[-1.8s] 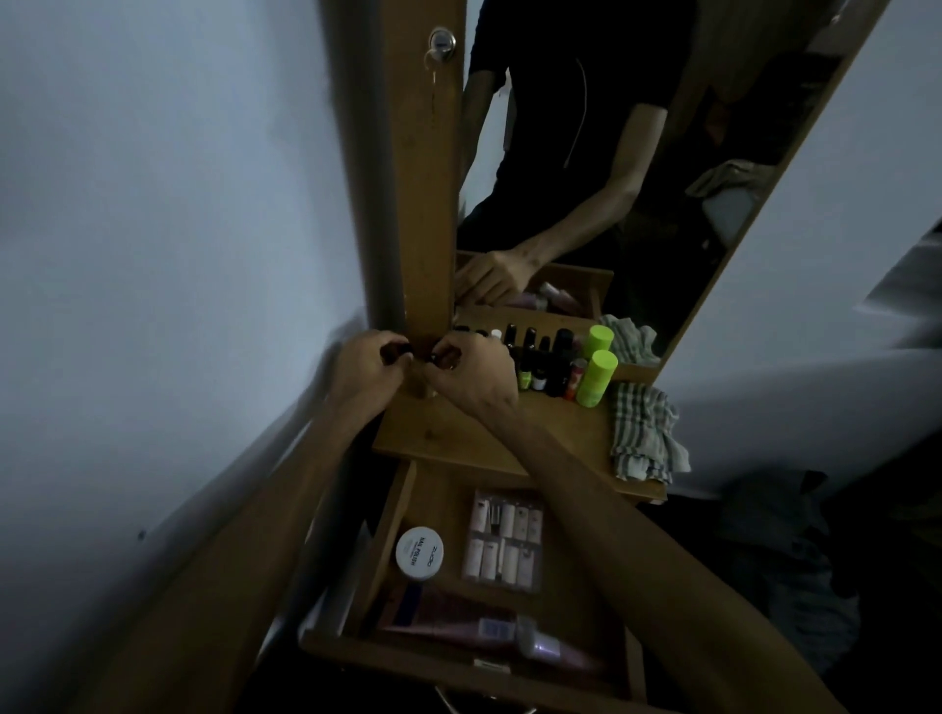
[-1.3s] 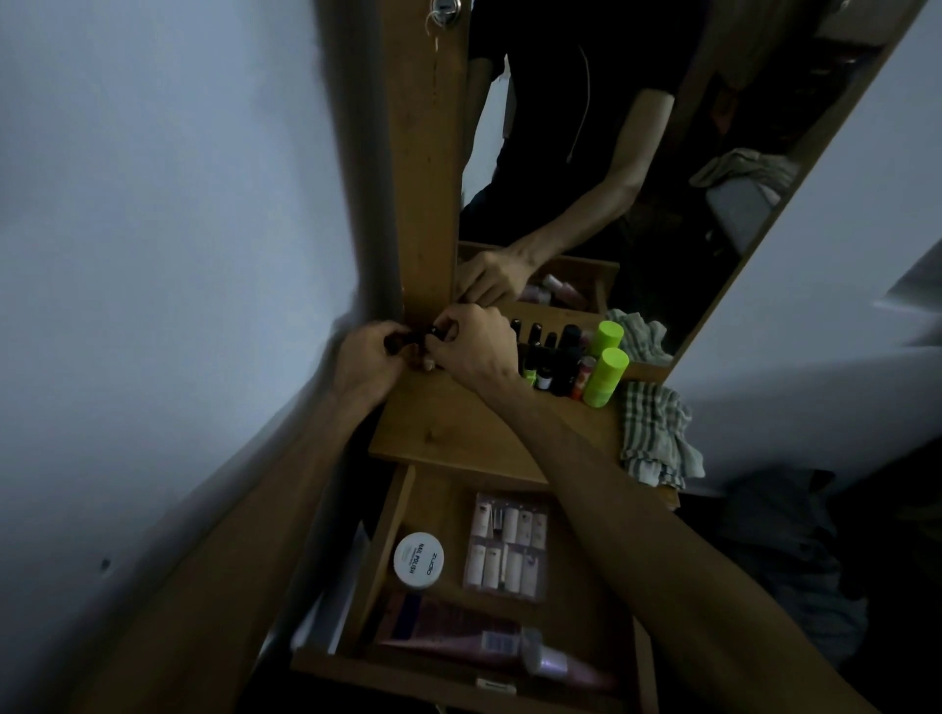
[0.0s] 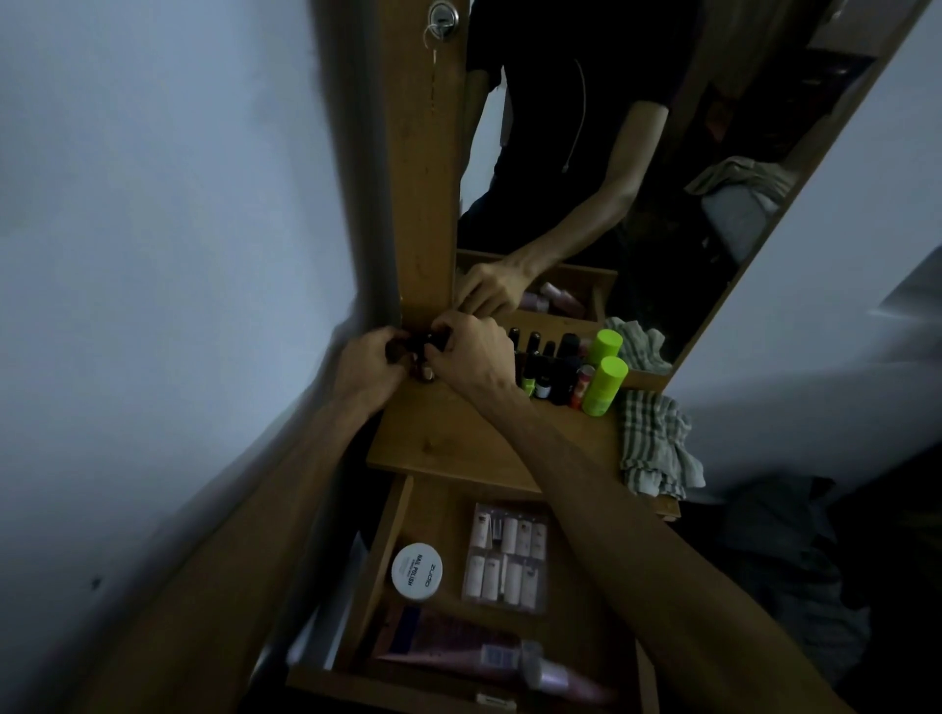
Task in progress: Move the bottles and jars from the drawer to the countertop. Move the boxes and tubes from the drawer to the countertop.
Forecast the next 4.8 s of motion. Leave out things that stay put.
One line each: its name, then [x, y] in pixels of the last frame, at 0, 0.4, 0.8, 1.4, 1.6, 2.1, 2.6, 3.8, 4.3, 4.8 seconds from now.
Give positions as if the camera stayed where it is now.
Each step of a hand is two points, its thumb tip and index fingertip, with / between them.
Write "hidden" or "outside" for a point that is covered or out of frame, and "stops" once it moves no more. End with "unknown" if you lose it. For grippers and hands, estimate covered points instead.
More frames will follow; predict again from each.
clear box of false nails: [505, 558] [505, 558] [505, 558] [505, 558] [505, 558] [515, 557] [516, 567] [526, 445] stops
left hand: [410, 354]/[411, 339] [406, 364]/[404, 352] [454, 454]/[450, 445] [516, 645]/[515, 625] [488, 629]/[494, 608] [499, 588]/[489, 581] [501, 573]/[497, 576] [505, 461]/[505, 450] [502, 466]/[505, 447] [444, 576]/[456, 565]
right hand: [432, 340]/[435, 333] [440, 360]/[441, 350] [478, 437]/[479, 441] [540, 640]/[539, 629] [543, 630]/[554, 640] [533, 593]/[538, 588] [549, 585]/[544, 590] [560, 459]/[560, 455] [560, 460]/[560, 466] [496, 627]/[487, 604]

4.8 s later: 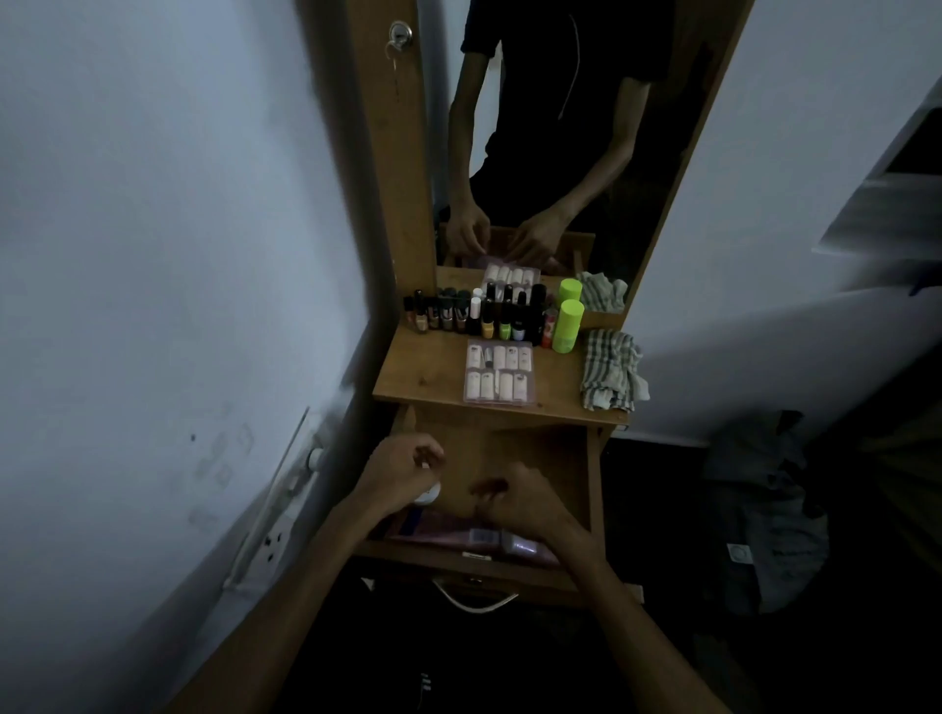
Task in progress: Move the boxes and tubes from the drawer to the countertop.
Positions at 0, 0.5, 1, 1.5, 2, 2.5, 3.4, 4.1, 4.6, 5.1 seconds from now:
pink tube with blue label: [450, 530] [449, 529] [444, 500] [435, 431] [411, 364] [395, 348] [399, 300] stops
small pink bottle with pale cap: [530, 549] [530, 549] [530, 549] [530, 549] [530, 549] [530, 549] [530, 549] [530, 549] [493, 540] [495, 541]
left hand: [436, 471]/[444, 462] [420, 538]/[442, 516] [406, 513]/[424, 490] [396, 431]/[392, 397] [392, 366]/[388, 353] [383, 347]/[377, 337] [394, 317]/[381, 298] [435, 434]/[433, 418] [436, 489]/[441, 459] [439, 504]/[444, 464]
right hand: [477, 508]/[471, 494] [473, 540]/[468, 521] [479, 495]/[463, 486] [480, 428]/[468, 424] [430, 393]/[444, 363] [405, 382]/[423, 358] [395, 342]/[414, 314] [449, 443]/[439, 437] [494, 548]/[501, 536] [506, 548]/[516, 527]

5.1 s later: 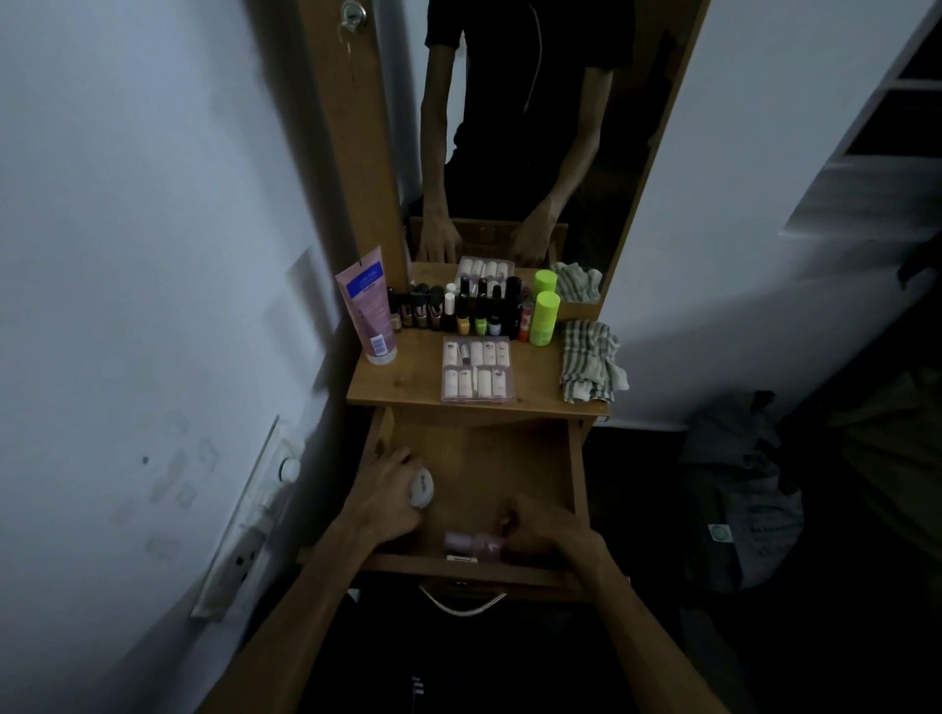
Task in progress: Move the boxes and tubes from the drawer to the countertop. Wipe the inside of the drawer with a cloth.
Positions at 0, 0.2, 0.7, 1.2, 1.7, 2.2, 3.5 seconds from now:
round white jar: [419, 487] [419, 470] [411, 388] [426, 358] stops
small pink bottle with pale cap: [480, 545] [482, 541] [485, 439] [535, 322] [525, 336] stops
checked cloth: [592, 362] [592, 362] [592, 362] [592, 362] [592, 362] [588, 353] [564, 456]
left hand: [421, 508]/[425, 466] [434, 496]/[425, 443] [428, 413]/[403, 364] [431, 381]/[420, 348] [427, 383]/[423, 355] [465, 393]/[464, 375] [557, 452]/[566, 439]
right hand: [492, 548]/[501, 525] [469, 532]/[499, 531] [493, 456]/[488, 434] [530, 328]/[542, 334] [521, 337]/[540, 335] [578, 352]/[611, 345] [566, 459]/[575, 438]

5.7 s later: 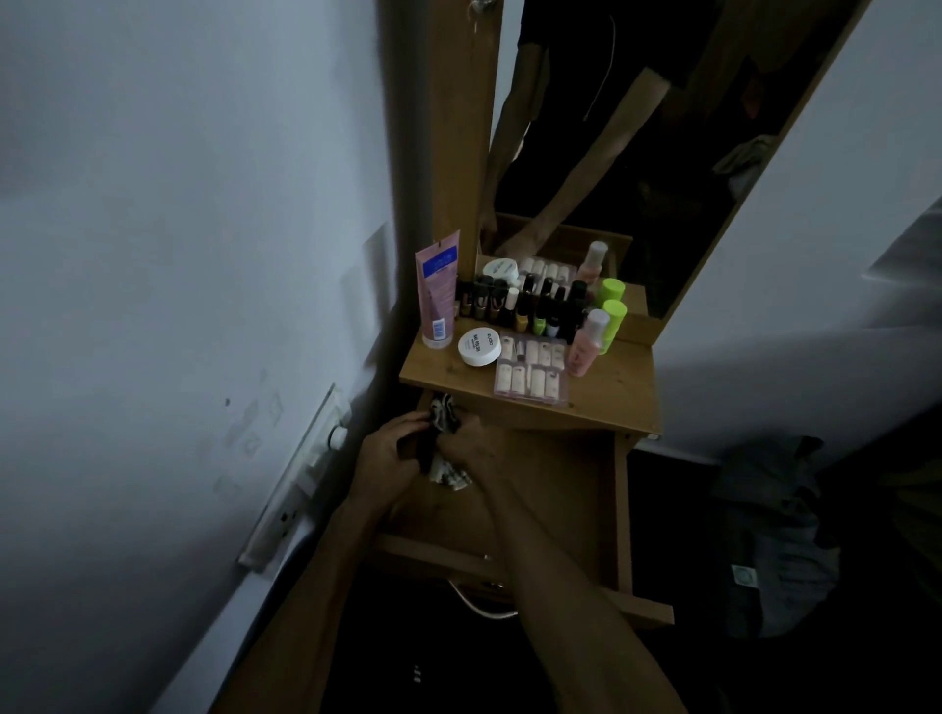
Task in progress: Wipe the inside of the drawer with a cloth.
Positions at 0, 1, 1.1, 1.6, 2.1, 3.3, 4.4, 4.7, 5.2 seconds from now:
checked cloth: hidden [483, 535] [509, 546] [550, 469] [550, 513] [453, 467] [376, 515] [381, 572] [510, 600]
left hand: [417, 457]/[428, 432] [415, 480]/[428, 425] [415, 475]/[429, 423] [427, 454]/[428, 415] [420, 475]/[432, 425] [411, 446]/[423, 417] [398, 464]/[410, 464] [397, 471]/[406, 476] [434, 501]/[400, 461]

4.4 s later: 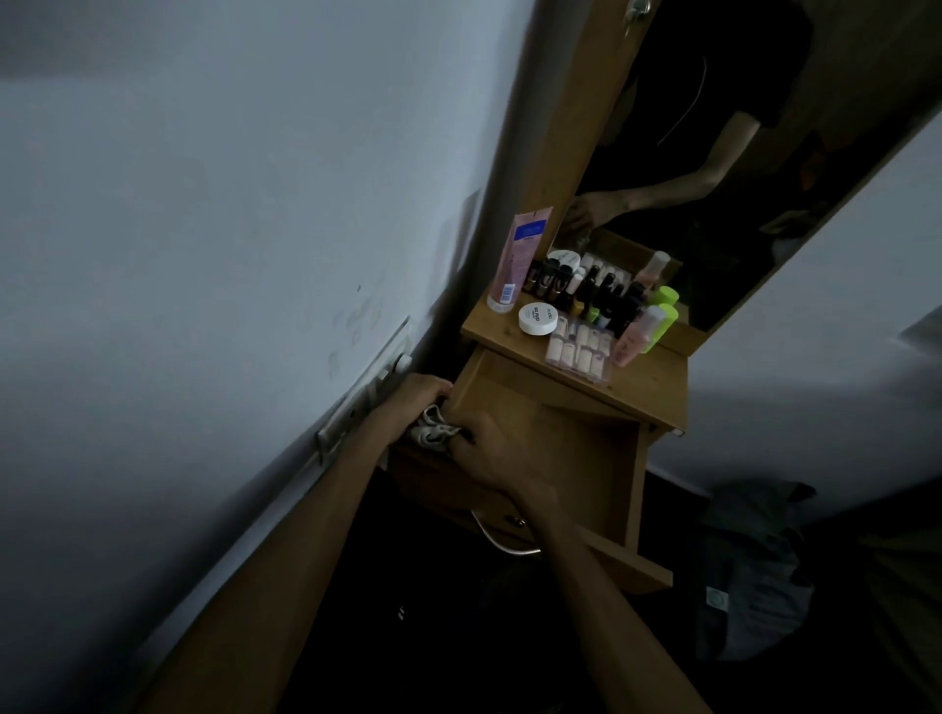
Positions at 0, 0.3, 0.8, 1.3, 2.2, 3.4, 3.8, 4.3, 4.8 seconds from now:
checked cloth: [433, 430] [437, 471] [539, 521] [630, 558] [632, 474] [657, 511] [661, 554] [695, 609] [663, 613]
left hand: [450, 399]/[462, 400] [450, 403]/[458, 409] [476, 438]/[449, 399] [481, 444]/[448, 393] [608, 475]/[613, 472] [605, 530]/[597, 525] [609, 539]/[609, 551] [593, 523]/[600, 534] [578, 517]/[567, 530]
right hand: [460, 433]/[439, 420] [450, 457]/[436, 455] [561, 521]/[543, 515] [651, 560]/[648, 562] [648, 481]/[638, 475] [651, 515]/[659, 517] [657, 556]/[652, 554] [679, 617]/[691, 621] [641, 605]/[657, 614]

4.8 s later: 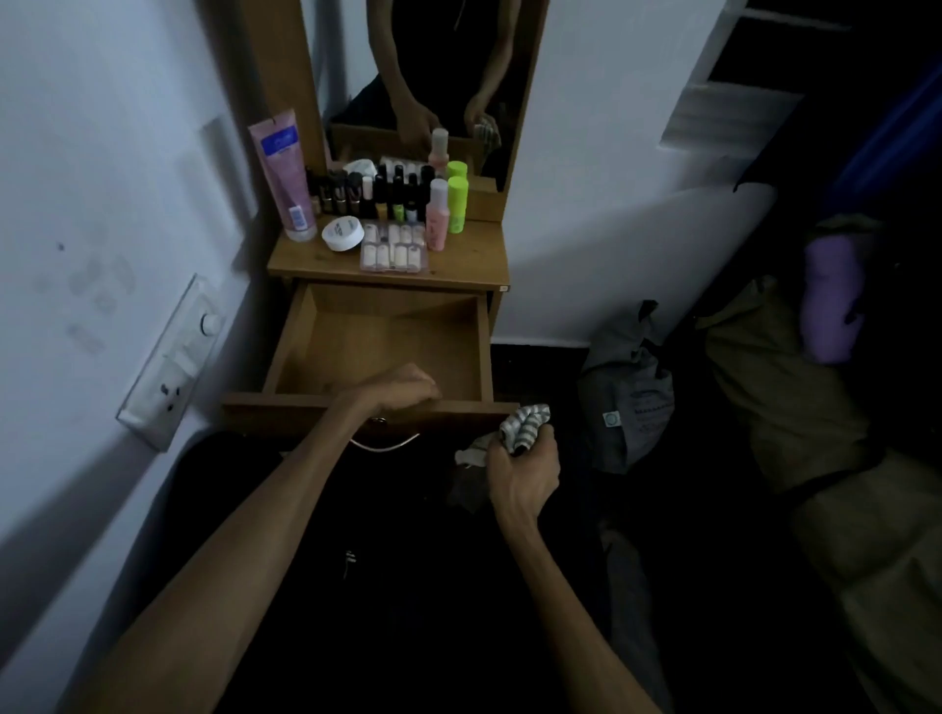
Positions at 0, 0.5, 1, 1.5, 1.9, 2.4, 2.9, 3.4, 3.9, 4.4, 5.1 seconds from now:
checked cloth: [517, 433] [483, 432] [422, 435] [380, 432] [339, 433] [254, 424] [260, 402] [257, 379] [395, 374] [479, 370] [508, 314]
left hand: [435, 393]/[433, 409] [440, 395]/[433, 408] [439, 397]/[434, 414] [439, 396]/[438, 411] [404, 389]/[407, 394] [316, 384]/[319, 389] [262, 373]/[272, 381] [248, 358]/[254, 364] [358, 385]/[369, 395] [386, 388]/[384, 396] [318, 371]/[314, 370]
right hand: [498, 435]/[513, 436] [467, 441]/[480, 442] [408, 452]/[422, 428] [371, 451]/[384, 432] [328, 450]/[342, 429] [248, 446]/[264, 410] [257, 418]/[272, 399] [248, 388]/[267, 381] [396, 373]/[417, 395] [482, 372]/[499, 396] [515, 291]/[493, 288]

